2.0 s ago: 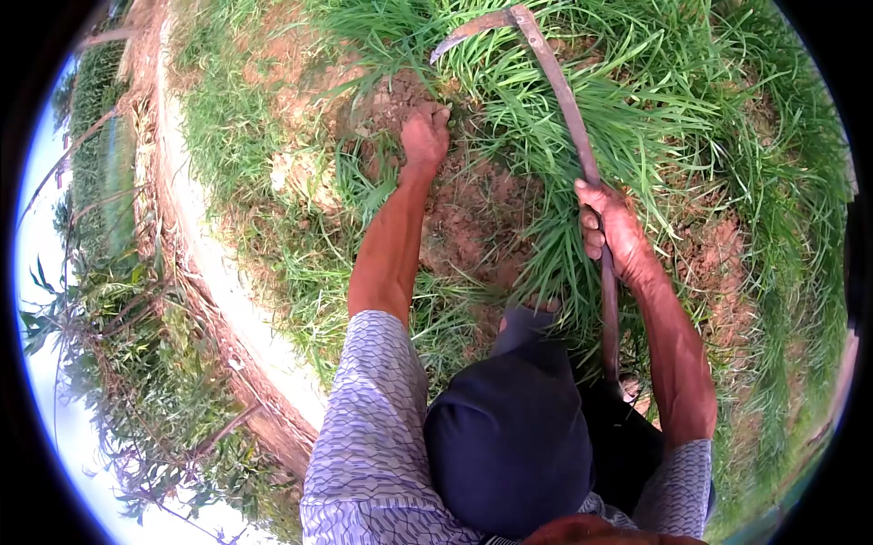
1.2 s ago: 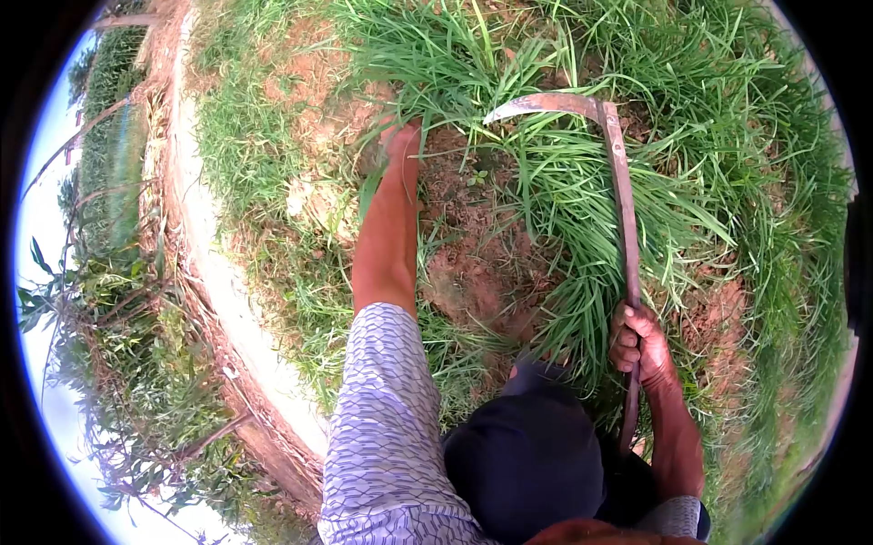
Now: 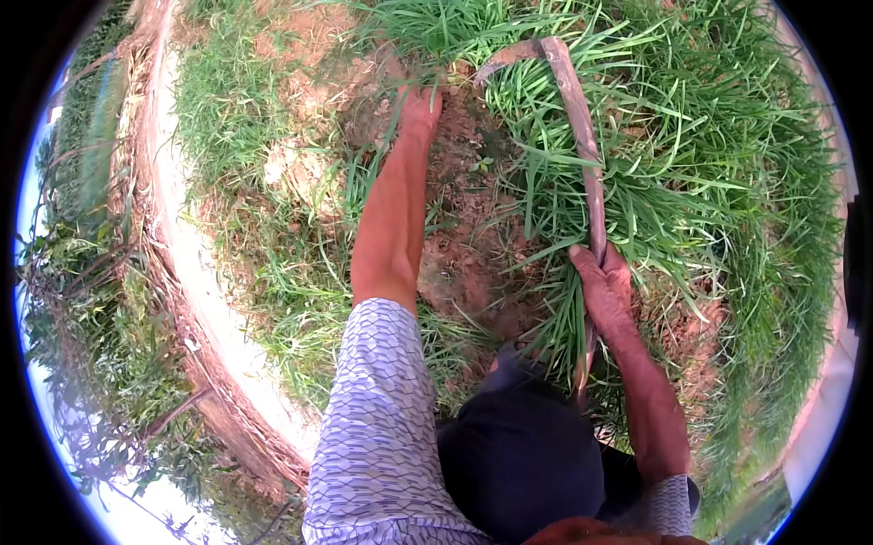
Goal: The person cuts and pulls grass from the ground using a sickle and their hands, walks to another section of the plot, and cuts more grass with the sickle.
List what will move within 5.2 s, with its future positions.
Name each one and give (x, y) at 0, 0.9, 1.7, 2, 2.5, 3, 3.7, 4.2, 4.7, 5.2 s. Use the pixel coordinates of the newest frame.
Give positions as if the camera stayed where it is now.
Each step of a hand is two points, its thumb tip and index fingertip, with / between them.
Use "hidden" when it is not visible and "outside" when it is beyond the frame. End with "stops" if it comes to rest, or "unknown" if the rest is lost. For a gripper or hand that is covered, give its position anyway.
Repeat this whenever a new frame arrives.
sickle with long wooden handle: (591, 163) (549, 155) (544, 149) (635, 160) (684, 193) (746, 346) (715, 380) (659, 270) (650, 260) (628, 238)
small handful of grass and weeds: hidden (426, 86) (420, 93) (397, 176) (420, 170) (514, 142) (499, 172) (513, 147) (530, 171) (515, 138)
left hand: (432, 83)/(423, 77) (445, 79)/(434, 73) (437, 87)/(433, 91) (375, 186)/(386, 178) (420, 180)/(420, 171) (494, 137)/(515, 136) (503, 181)/(509, 179) (530, 154)/(527, 156) (544, 197)/(535, 174) (525, 148)/(516, 139)
right hand: (575, 246)/(583, 254) (545, 241)/(559, 238) (545, 233)/(551, 234) (601, 260)/(608, 273) (640, 310)/(650, 315) (691, 429)/(697, 434) (659, 459)/(667, 454) (628, 360)/(634, 357) (624, 355)/(635, 352) (601, 325)/(614, 326)

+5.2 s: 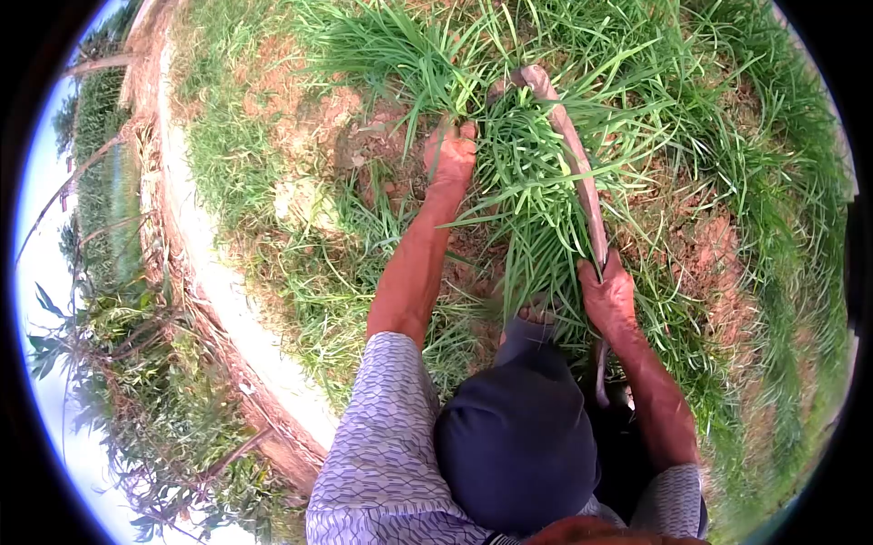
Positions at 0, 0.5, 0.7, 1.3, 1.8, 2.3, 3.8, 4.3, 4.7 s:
sickle with long wooden handle: (581, 170) (574, 169) (568, 176) (661, 150) (739, 203) (735, 246) (713, 240) stops
small handful of grass and weeds: (458, 120) (458, 117) (461, 120) (394, 124) (419, 189) hidden hidden hidden hidden
left hand: (468, 125)/(461, 121) (449, 117)/(453, 126) (447, 114)/(453, 123) (396, 128)/(398, 127) (426, 207)/(426, 195) (505, 151)/(481, 103) (569, 209)/(556, 170) (552, 163)/(544, 158) (526, 135)/(517, 124)
right hand: (580, 264)/(598, 263) (571, 270)/(581, 268) (573, 269)/(587, 266) (640, 260)/(650, 255) (698, 331)/(708, 335) (693, 363)/(703, 367) (682, 331)/(686, 338) stops

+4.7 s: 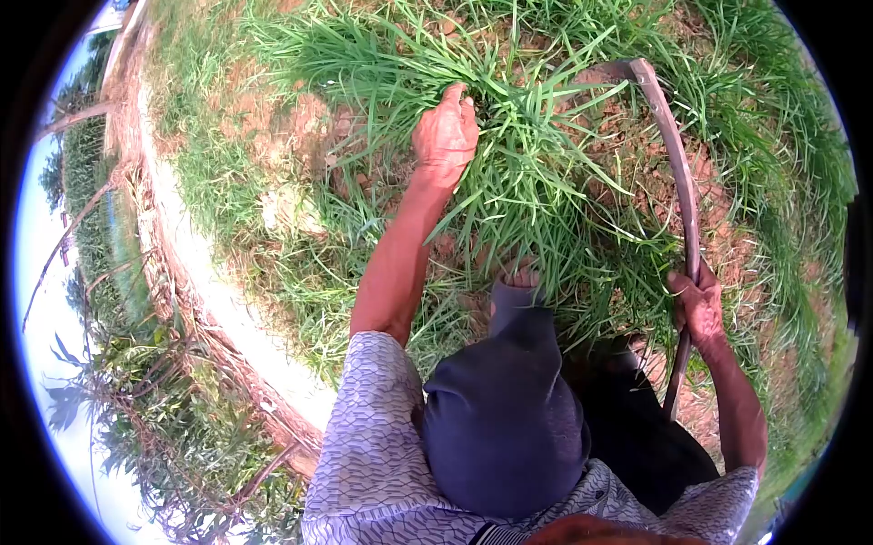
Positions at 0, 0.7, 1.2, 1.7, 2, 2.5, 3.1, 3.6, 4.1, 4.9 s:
sickle with long wooden handle: (681, 170) (547, 183) (612, 120) (622, 120) (613, 123) (594, 126) (580, 129) (594, 123) (641, 125) (623, 153)
left hand: (469, 100)/(461, 92) (428, 86)/(440, 87) (432, 90)/(432, 80) (512, 84)/(507, 75) (504, 103)/(493, 98) (493, 99)/(486, 99) (472, 97)/(465, 99) (465, 95)/(461, 90) (275, 234)/(267, 228) (504, 169)/(504, 143)
right hand: (673, 273)/(682, 279) (629, 252)/(639, 243) (638, 230)/(649, 214) (624, 219)/(631, 217) (618, 227)/(629, 226) (601, 221)/(610, 221) (603, 215)/(612, 207) (612, 216)/(616, 199) (646, 232)/(656, 229) (640, 262)/(646, 249)

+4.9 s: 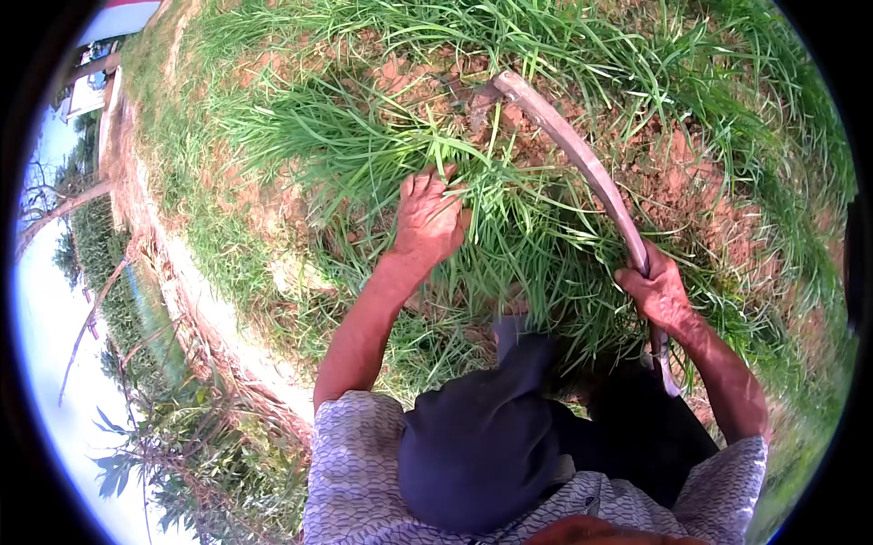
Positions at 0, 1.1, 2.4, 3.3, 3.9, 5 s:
sickle with long wooden handle: (587, 163) (679, 180) (701, 287) (715, 316) (739, 328) (747, 518)
left hand: (467, 211)/(463, 185) (310, 61)/(321, 41) (578, 146)/(574, 117) (648, 209)/(638, 222) (589, 253)/(596, 248) (338, 422)/(323, 428)
right hand: (623, 276)/(630, 259) (695, 287)/(706, 281) (688, 395)/(701, 390) (695, 411)/(698, 410) (702, 410)/(704, 408) outside

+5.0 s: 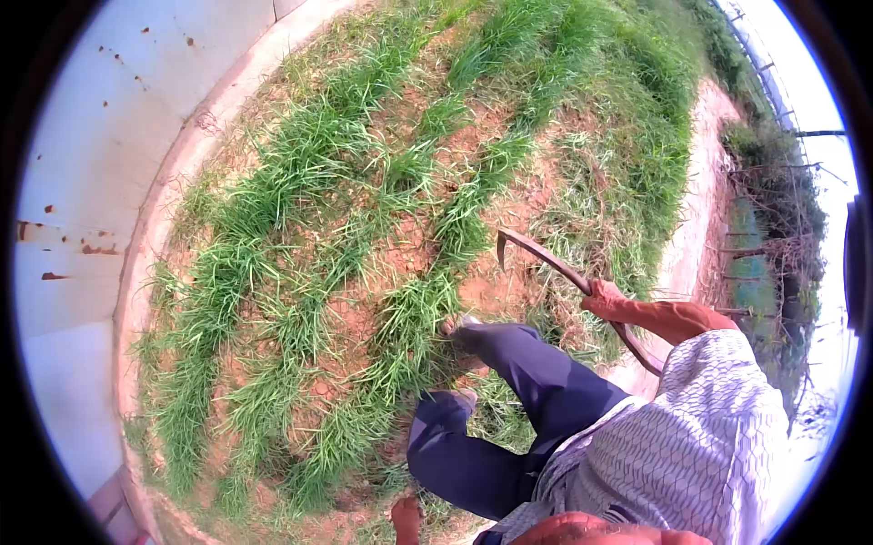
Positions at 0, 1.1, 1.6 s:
sickle with long wooden handle: (557, 264) (605, 269) (608, 349)
left hand: (412, 497)/(416, 504) (578, 543)/(578, 544) outside
right hand: (584, 304)/(592, 301) (655, 306)/(655, 303) (651, 370)/(657, 348)

